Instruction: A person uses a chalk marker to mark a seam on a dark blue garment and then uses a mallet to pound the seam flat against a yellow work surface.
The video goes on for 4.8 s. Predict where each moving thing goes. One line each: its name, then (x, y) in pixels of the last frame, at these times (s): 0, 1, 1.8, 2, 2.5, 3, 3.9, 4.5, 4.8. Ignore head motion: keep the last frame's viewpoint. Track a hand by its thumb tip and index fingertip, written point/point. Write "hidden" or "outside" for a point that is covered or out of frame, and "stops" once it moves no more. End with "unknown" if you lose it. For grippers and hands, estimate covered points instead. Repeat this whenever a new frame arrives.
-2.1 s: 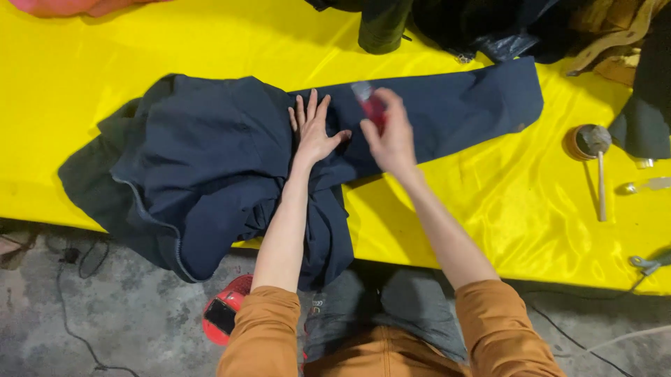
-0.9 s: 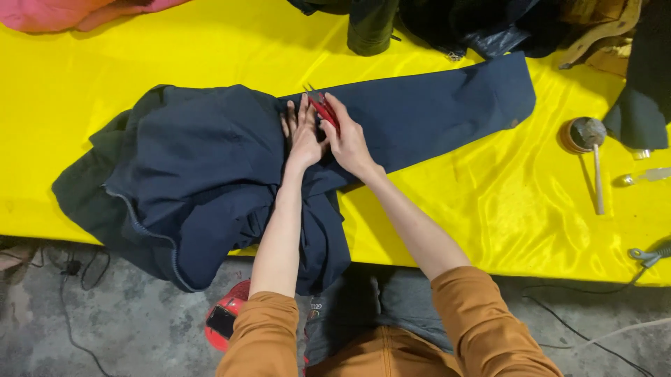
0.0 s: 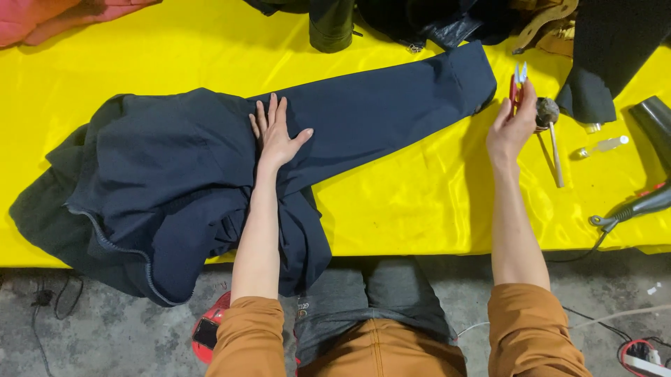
red thread snips: (516, 89) (510, 120) stops
wooden-handled mallet with gray padded head: (553, 142) (559, 137) (355, 113) (390, 96) (410, 99) (401, 98) (403, 108) (392, 123) (414, 120)
right hand: (510, 98)/(527, 79) (558, 158)/(564, 160) (375, 124)/(374, 120) (403, 119)/(404, 110) (419, 118)/(421, 109) (408, 118)/(409, 107) (410, 134)/(413, 116) (405, 147)/(404, 137) (430, 140)/(425, 132)

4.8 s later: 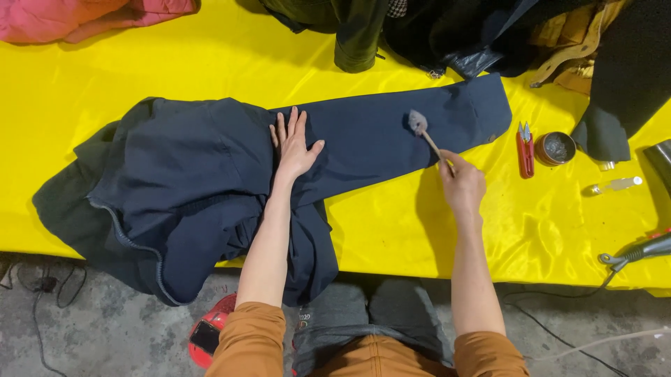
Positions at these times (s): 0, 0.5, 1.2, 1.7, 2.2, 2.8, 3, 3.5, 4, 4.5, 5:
wooden-handled mallet with gray padded head: (432, 145) (395, 160) (366, 149) (386, 125) (390, 156) (397, 126) (374, 149) (433, 128) (412, 133) (362, 157) (409, 127)
left hand: (323, 142)/(305, 113) (324, 141)/(306, 113) (315, 137)/(306, 112) (312, 139)/(305, 113) (325, 142)/(306, 113) (340, 164)/(309, 114) (340, 165)/(308, 114) (341, 166)/(308, 113) (341, 166)/(309, 115) (342, 167)/(311, 115) (341, 167)/(319, 114)
right hand: (444, 164)/(440, 156) (416, 170)/(409, 162) (381, 158)/(376, 151) (395, 137)/(394, 130) (409, 167)/(405, 157) (410, 145)/(407, 135) (392, 159)/(389, 152) (445, 144)/(444, 137) (424, 150)/(422, 139) (376, 165)/(374, 156) (420, 143)/(418, 136)

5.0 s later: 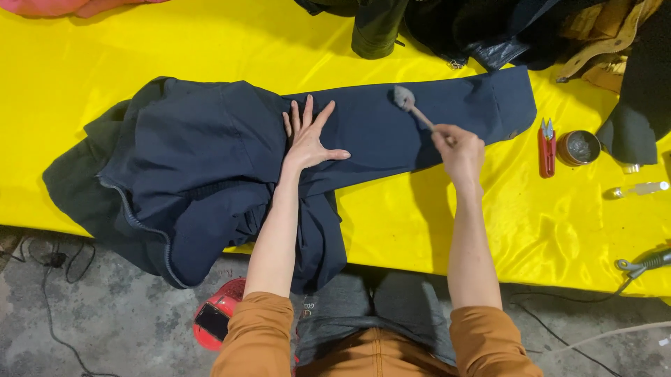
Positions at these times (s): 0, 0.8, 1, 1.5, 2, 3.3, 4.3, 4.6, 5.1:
wooden-handled mallet with gray padded head: (425, 119) (436, 133) (415, 140) (415, 121) (373, 139) (427, 138) (409, 126) (401, 121) (374, 129)
right hand: (435, 137)/(434, 130) (448, 150)/(447, 140) (429, 153)/(430, 144) (422, 136)/(421, 124) (389, 154)/(385, 144) (442, 152)/(441, 143) (422, 145)/(420, 136) (412, 140)/(411, 131) (385, 147)/(384, 137)

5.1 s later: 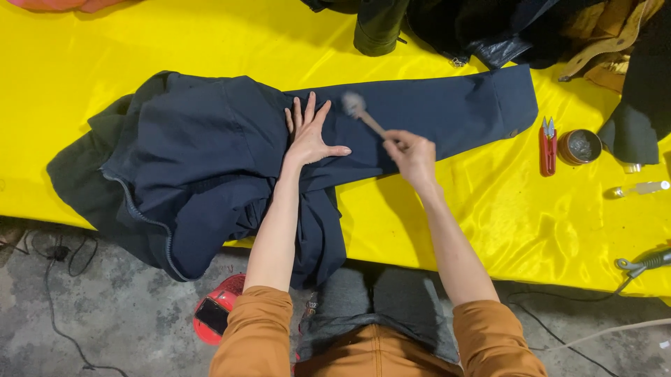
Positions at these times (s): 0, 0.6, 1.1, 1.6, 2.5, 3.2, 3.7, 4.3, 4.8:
wooden-handled mallet with gray padded head: (374, 126) (411, 121) (440, 121) (430, 130) (380, 137) (387, 130) (396, 142) (436, 135) (408, 140)
right hand: (385, 143)/(384, 134) (423, 136)/(422, 128) (454, 139)/(453, 128) (448, 143)/(446, 134) (398, 151)/(394, 143) (404, 147)/(401, 138) (415, 152)/(414, 142) (455, 148)/(454, 137) (431, 151)/(427, 144)

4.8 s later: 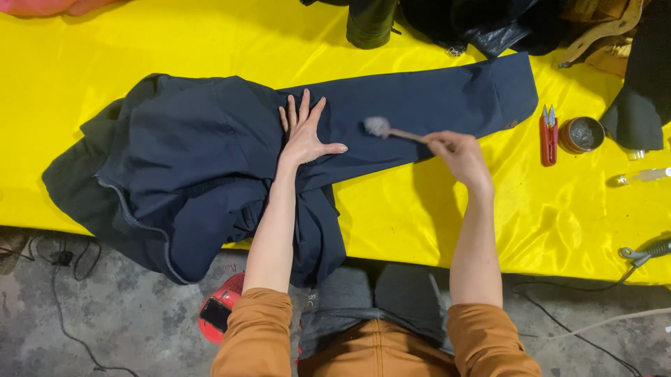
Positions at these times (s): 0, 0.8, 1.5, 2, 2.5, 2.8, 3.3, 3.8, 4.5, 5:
wooden-handled mallet with gray padded head: (406, 135) (380, 117) (431, 116) (414, 136) (382, 136) (381, 126) (409, 115) (501, 111) (583, 166) (583, 166)
right hand: (430, 146)/(426, 138) (397, 134)/(396, 129) (448, 136)/(446, 127) (434, 153)/(433, 143) (405, 147)/(402, 139) (400, 141)/(398, 133) (422, 135)/(421, 127) (512, 146)/(513, 134) (592, 183)/(607, 180) (658, 166)/outside

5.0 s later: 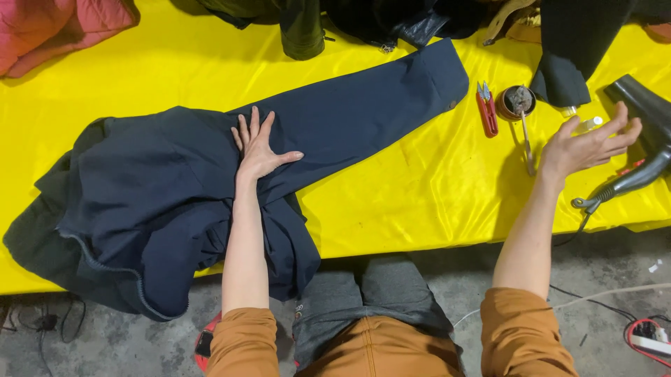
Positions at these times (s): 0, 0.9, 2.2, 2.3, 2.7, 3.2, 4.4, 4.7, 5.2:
small clear spray bottle with white top: (587, 126) (330, 104) (384, 84) (360, 100) (312, 123) (329, 125) (454, 85) (579, 109) (580, 119)
right hand: (586, 117)/(621, 103) (326, 113)/(324, 85) (379, 79)/(380, 70) (353, 99)/(356, 92) (305, 123)/(302, 114) (322, 126)/(323, 117) (453, 76)/(460, 71) (587, 101)/(590, 99) (572, 120)/(593, 103)

